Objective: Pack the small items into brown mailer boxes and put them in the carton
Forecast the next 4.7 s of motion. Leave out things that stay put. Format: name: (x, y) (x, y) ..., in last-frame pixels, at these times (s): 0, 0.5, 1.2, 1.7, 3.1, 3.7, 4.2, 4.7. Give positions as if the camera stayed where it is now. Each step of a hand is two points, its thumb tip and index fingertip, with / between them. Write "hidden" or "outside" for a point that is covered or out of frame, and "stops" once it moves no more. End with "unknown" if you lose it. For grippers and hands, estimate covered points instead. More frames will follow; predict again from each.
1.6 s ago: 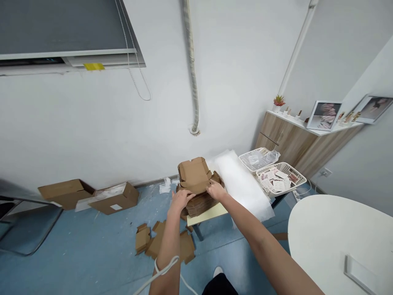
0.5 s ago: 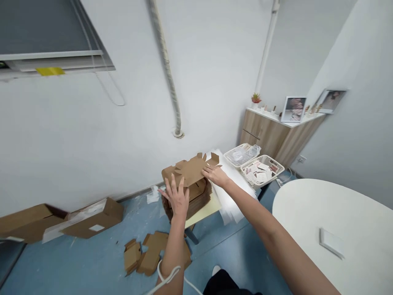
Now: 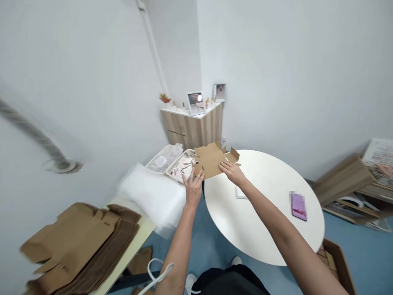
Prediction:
brown cardboard mailer box: (212, 161) (261, 186) (261, 203) (266, 201) stops
left hand: (201, 182)/(206, 173) (244, 196)/(251, 195) (241, 217)/(248, 214) (252, 215)/(259, 213) (266, 219)/(268, 222) (265, 220)/(267, 199) stops
right hand: (226, 170)/(218, 165) (271, 203)/(262, 197) (264, 225)/(260, 219) (267, 218)/(265, 220) (281, 204)/(280, 202) (282, 204)/(281, 204) (284, 210)/(280, 212) (284, 217)/(285, 223)

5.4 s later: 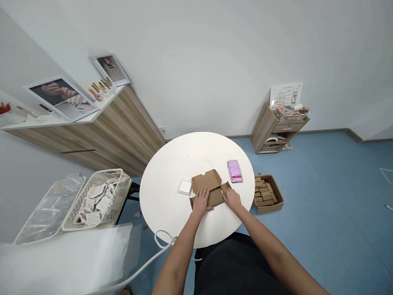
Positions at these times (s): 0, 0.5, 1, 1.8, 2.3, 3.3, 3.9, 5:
left hand: (212, 208)/(210, 189) (213, 208)/(210, 188) (213, 209)/(209, 187) (213, 207)/(212, 186) (195, 203)/(194, 207) (196, 194)/(198, 194) (193, 200)/(192, 197) (199, 195)/(201, 195)
right hand: (225, 194)/(225, 196) (224, 191)/(224, 196) (220, 194)/(224, 194) (220, 206)/(214, 186) stops

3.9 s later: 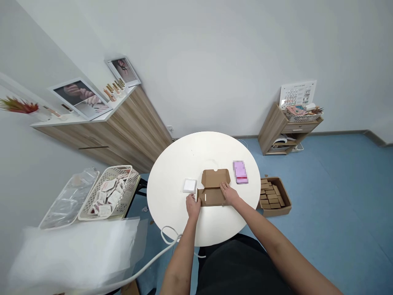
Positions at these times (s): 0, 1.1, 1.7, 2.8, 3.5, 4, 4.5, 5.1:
brown cardboard mailer box: (215, 188) (215, 187) (213, 182) (213, 179) (213, 180) (212, 186) (214, 191) (213, 198)
small white square case: (190, 186) (190, 186) (190, 186) (212, 189) (211, 189) (211, 189) hidden hidden
left hand: (197, 198)/(196, 196) (203, 194)/(205, 194) (188, 186)/(187, 177) (209, 189)/(207, 186) (201, 170)/(198, 168) (200, 177)/(202, 176) (198, 200)/(203, 189) (203, 210)/(202, 197)
right hand: (223, 207)/(218, 185) (222, 207)/(219, 184) (218, 200)/(216, 179) (216, 201)/(217, 179) (223, 169)/(224, 167) (224, 177)/(221, 176) (229, 200)/(223, 188) (228, 212)/(223, 196)

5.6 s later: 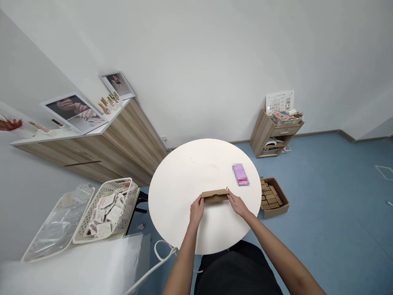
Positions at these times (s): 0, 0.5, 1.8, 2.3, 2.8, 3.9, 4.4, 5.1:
brown cardboard mailer box: (215, 196) (213, 195) (212, 194) (228, 200) (275, 229) (276, 192) (261, 189) (266, 192)
left hand: (202, 199)/(203, 194) (203, 191)/(204, 194) (203, 202)/(201, 190) (220, 206)/(221, 195) (268, 239)/(266, 227) (275, 196)/(270, 191) (262, 192)/(256, 187) (280, 196)/(275, 191)

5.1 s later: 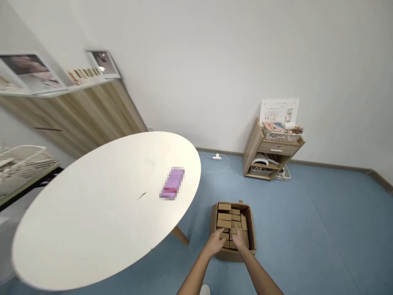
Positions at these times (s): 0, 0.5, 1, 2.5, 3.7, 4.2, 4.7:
clear hinged plastic case: hidden hidden hidden outside outside outside (36, 204)
left hand: (224, 239)/(224, 228) outside/(116, 275) outside outside outside outside/(18, 191) (51, 197)/(65, 202)
right hand: (230, 233)/(230, 224) (180, 254)/(175, 242) (23, 292)/(32, 283) outside outside outside (59, 217)/(82, 194)

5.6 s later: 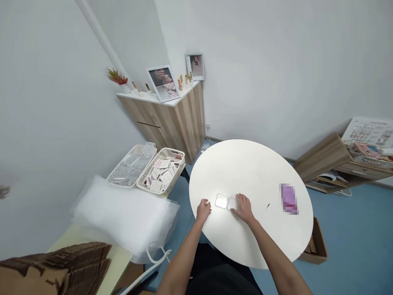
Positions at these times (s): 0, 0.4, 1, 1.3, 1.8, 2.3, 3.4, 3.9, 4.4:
small card of press-on nails: hidden hidden hidden (158, 181) (167, 184) (213, 198) (224, 202) (229, 204) hidden
left hand: (210, 201)/(209, 201) (164, 195)/(159, 186) (160, 201)/(151, 190) (157, 201)/(151, 190) (163, 182)/(166, 181) (210, 193)/(211, 189) (221, 206)/(221, 196) (224, 210)/(227, 197) (223, 217)/(229, 206)
right hand: (233, 208)/(235, 195) (196, 187)/(196, 176) (155, 185)/(153, 180) (157, 186)/(158, 185) (169, 189)/(167, 189) (217, 194)/(217, 191) (242, 199)/(239, 197) (233, 207)/(228, 204) (232, 219)/(229, 206)

